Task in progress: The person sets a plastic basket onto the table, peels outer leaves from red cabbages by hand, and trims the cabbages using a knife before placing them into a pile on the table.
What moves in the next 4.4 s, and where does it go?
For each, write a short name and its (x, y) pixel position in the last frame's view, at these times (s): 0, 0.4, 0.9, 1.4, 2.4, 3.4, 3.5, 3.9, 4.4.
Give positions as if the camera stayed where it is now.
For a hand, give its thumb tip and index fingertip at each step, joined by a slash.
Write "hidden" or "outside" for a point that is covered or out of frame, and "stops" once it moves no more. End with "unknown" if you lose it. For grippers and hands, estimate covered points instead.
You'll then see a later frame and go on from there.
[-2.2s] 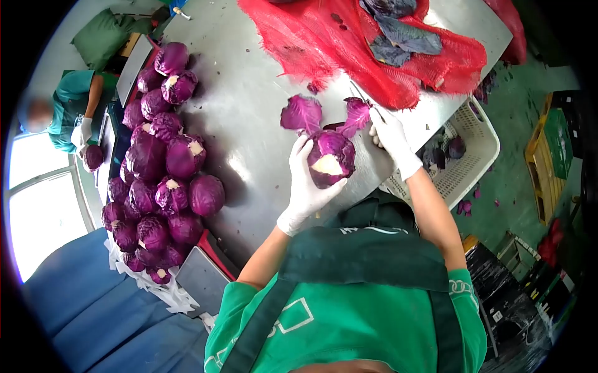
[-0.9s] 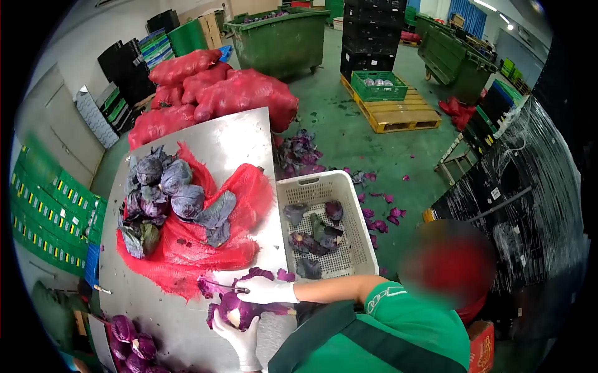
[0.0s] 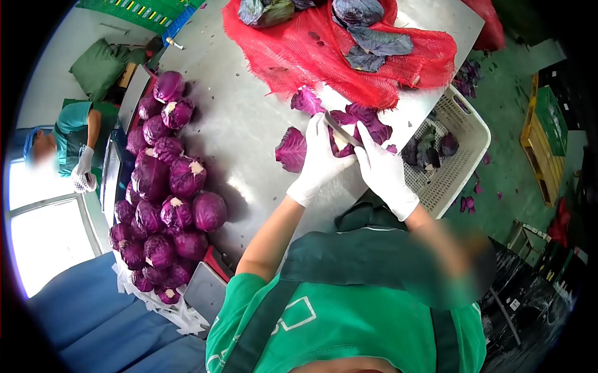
red cabbage: (340, 136) (345, 135) (345, 143) (335, 149) (333, 152) (340, 154) (341, 153) (334, 154) (340, 159)
knife: (342, 131) (347, 108) (349, 111) (349, 117) (380, 112) (405, 97) (402, 99) (355, 144) (356, 149)
left hand: (354, 156)/(324, 112) (356, 157)/(330, 113) (356, 166)/(330, 121) (349, 175)/(317, 129) (343, 158)/(312, 132) (347, 175)/(329, 129) (347, 173)/(328, 129) (339, 167)/(308, 139) (349, 180)/(339, 135)
right hand: (357, 149)/(362, 122) (365, 126)/(367, 113) (359, 131)/(369, 121) (349, 141)/(350, 130) (374, 120)/(378, 121) (406, 110)/(413, 101) (398, 118)/(408, 106) (346, 165)/(358, 136) (358, 168)/(362, 146)

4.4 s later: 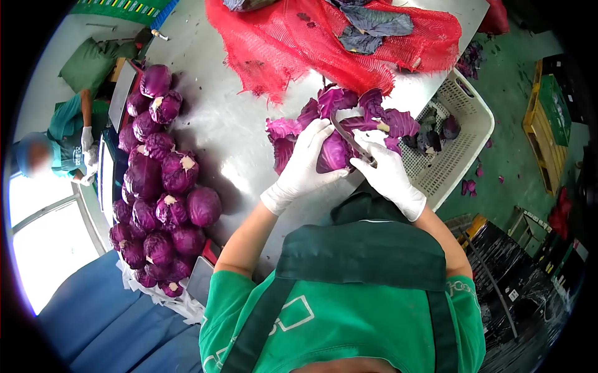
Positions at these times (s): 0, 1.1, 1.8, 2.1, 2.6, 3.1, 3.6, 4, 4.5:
red cabbage: (334, 152) (337, 158) (336, 162) (335, 161) (325, 159) (329, 163) (308, 150) (305, 148) (302, 157)
knife: (350, 140) (353, 132) (344, 120) (355, 110) (347, 136) (372, 124) (350, 145) (314, 140) (348, 111)
left hand: (344, 173)/(331, 125) (348, 175)/(332, 134) (340, 185)/(332, 145) (339, 189)/(331, 149) (337, 186)/(319, 136) (334, 186)/(325, 139) (325, 170)/(285, 131) (322, 166)/(290, 131) (315, 174)/(284, 138)
right hand: (353, 160)/(357, 136) (357, 150)/(367, 147) (341, 142)/(352, 136) (362, 125)/(365, 124) (340, 151)/(347, 143) (372, 142)/(375, 144) (348, 151)/(353, 128) (327, 157)/(329, 127) (349, 111)/(348, 108)

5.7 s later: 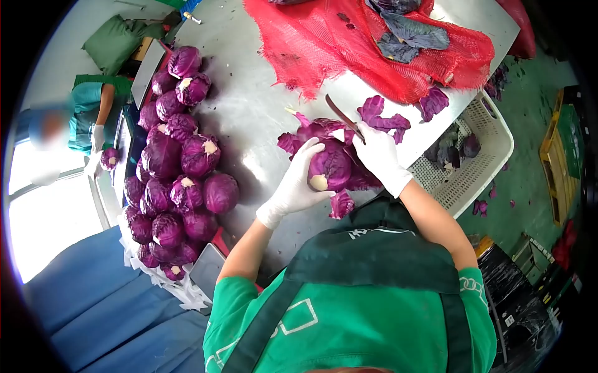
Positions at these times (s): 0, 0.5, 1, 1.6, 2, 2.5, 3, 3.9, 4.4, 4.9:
red cabbage: (329, 166) (318, 172) (338, 152) (340, 165) (357, 160) (354, 162) (355, 175) (346, 165) stops
knife: (345, 118) (374, 120) (375, 142) (375, 170) (375, 148) (359, 154) (375, 134) (400, 145) (336, 133) (336, 137)
bunch of loose purple cabbage leaves: (336, 135) (356, 139) (463, 125) (447, 152) stops
left hand: (329, 192)/(322, 145) (322, 180)/(300, 151) (310, 141)/(339, 135) (353, 179)/(318, 145) (367, 180)/(343, 135) (363, 182)/(343, 138) (358, 197)/(349, 150) (355, 189)/(333, 144) (357, 186)/(330, 137) (355, 186)/(334, 138)
right hand: (351, 133)/(357, 120) (371, 122)/(376, 121) (421, 133)/(424, 119) (364, 164)/(360, 159) (387, 170)/(389, 148) (377, 171)/(377, 147) (383, 143)/(380, 131) (403, 153)/(406, 146) (347, 162)/(351, 141) (354, 162)/(351, 131)

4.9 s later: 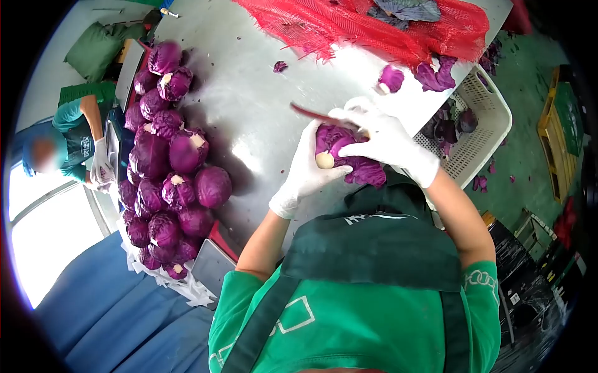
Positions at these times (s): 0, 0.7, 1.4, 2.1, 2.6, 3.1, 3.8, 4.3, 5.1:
red cabbage: (334, 147) (312, 149) (328, 132) (329, 126) (328, 133) (329, 135) (323, 133) (324, 135) (336, 141)
knife: (324, 117) (330, 111) (345, 110) (328, 110) (369, 71) (320, 116) (376, 77) (354, 126) (352, 119)
left hand: (349, 169)/(323, 119) (307, 153)/(290, 130) (341, 162)/(300, 116) (345, 146)/(306, 107) (340, 161)/(307, 119) (347, 155)/(317, 109) (334, 148)/(307, 111) (333, 143)/(304, 121) (350, 162)/(318, 123)
right hand: (346, 143)/(341, 111) (329, 134)/(339, 106) (347, 122)/(345, 108) (347, 132)/(349, 102) (375, 97)/(379, 64) (338, 139)/(330, 110) (366, 88)/(379, 60) (344, 138)/(348, 116) (348, 138)/(351, 118)

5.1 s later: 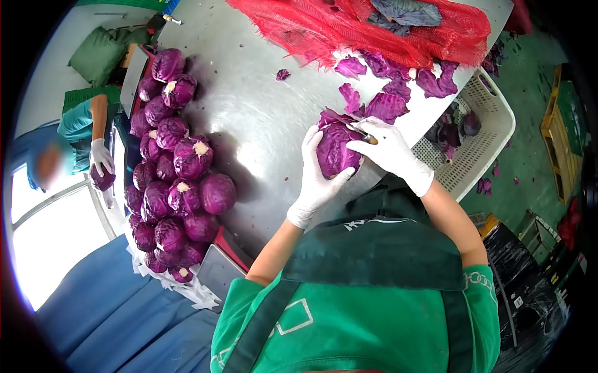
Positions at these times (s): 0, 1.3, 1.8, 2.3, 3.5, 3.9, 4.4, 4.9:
red cabbage: (338, 150) (329, 153) (328, 153) (328, 152) (337, 161) (336, 163) (352, 147) (352, 151)
knife: (353, 128) (346, 140) (371, 127) (351, 131) (370, 111) (327, 140) (362, 123) (343, 134)
left hand: (352, 171)/(320, 132) (336, 154)/(308, 131) (330, 153)/(305, 133) (332, 153)/(306, 135) (341, 182)/(324, 136) (353, 181)/(316, 142) (360, 165)/(341, 120) (360, 168)/(348, 125)
right hand: (349, 148)/(353, 127) (353, 158)/(349, 131) (360, 131)/(363, 111) (349, 154)/(349, 141) (354, 128)/(356, 99) (351, 148)/(355, 141) (356, 147)/(360, 119) (370, 145)/(374, 134)

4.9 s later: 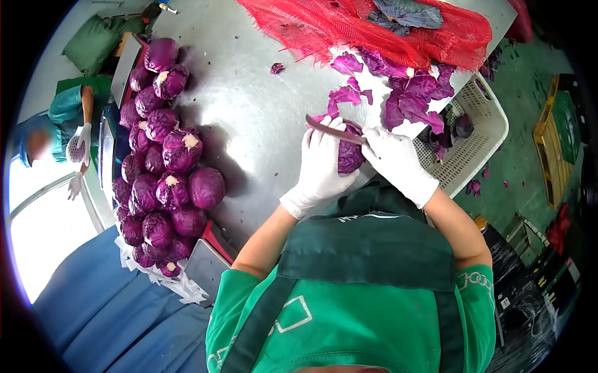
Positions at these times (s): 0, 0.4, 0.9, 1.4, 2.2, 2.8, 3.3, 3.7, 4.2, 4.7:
red cabbage: (346, 149) (344, 154) (342, 157) (339, 155) (337, 155) (339, 141) (339, 139) (331, 150) (329, 149) (339, 149)
knife: (336, 131) (338, 127) (339, 132) (363, 139) (368, 144) (363, 130) (341, 126) (340, 136) (327, 132) (358, 128)
left hand: (353, 166)/(343, 123) (349, 173)/(339, 126) (354, 186)/(337, 126) (347, 181)/(331, 129) (331, 164)/(312, 117) (349, 163)/(322, 116) (349, 160)/(322, 113) (344, 168)/(315, 122) (347, 164)/(312, 127) (356, 167)/(313, 134)
right hand: (363, 143)/(369, 132) (348, 153)/(351, 124) (348, 158)/(345, 129) (360, 152)/(359, 133) (350, 156)/(350, 132) (377, 157)/(378, 133) (360, 143)/(367, 120) (357, 149)/(355, 125) (351, 145)/(351, 122) (355, 153)/(377, 119)

